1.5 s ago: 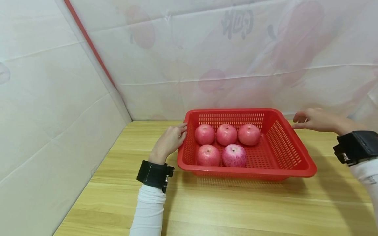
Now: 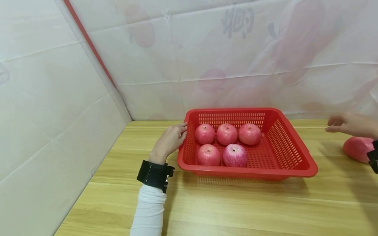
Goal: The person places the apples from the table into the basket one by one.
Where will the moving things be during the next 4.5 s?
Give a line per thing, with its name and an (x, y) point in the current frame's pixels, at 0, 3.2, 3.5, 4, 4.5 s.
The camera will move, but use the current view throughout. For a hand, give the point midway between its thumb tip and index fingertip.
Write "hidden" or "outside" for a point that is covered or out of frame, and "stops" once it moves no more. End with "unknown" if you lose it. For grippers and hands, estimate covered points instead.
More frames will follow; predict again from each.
large red apple: (359, 149) (354, 141) (350, 137) (345, 132) (335, 126)
right hand: (334, 131) (351, 136) (346, 132) (341, 127) (330, 122)

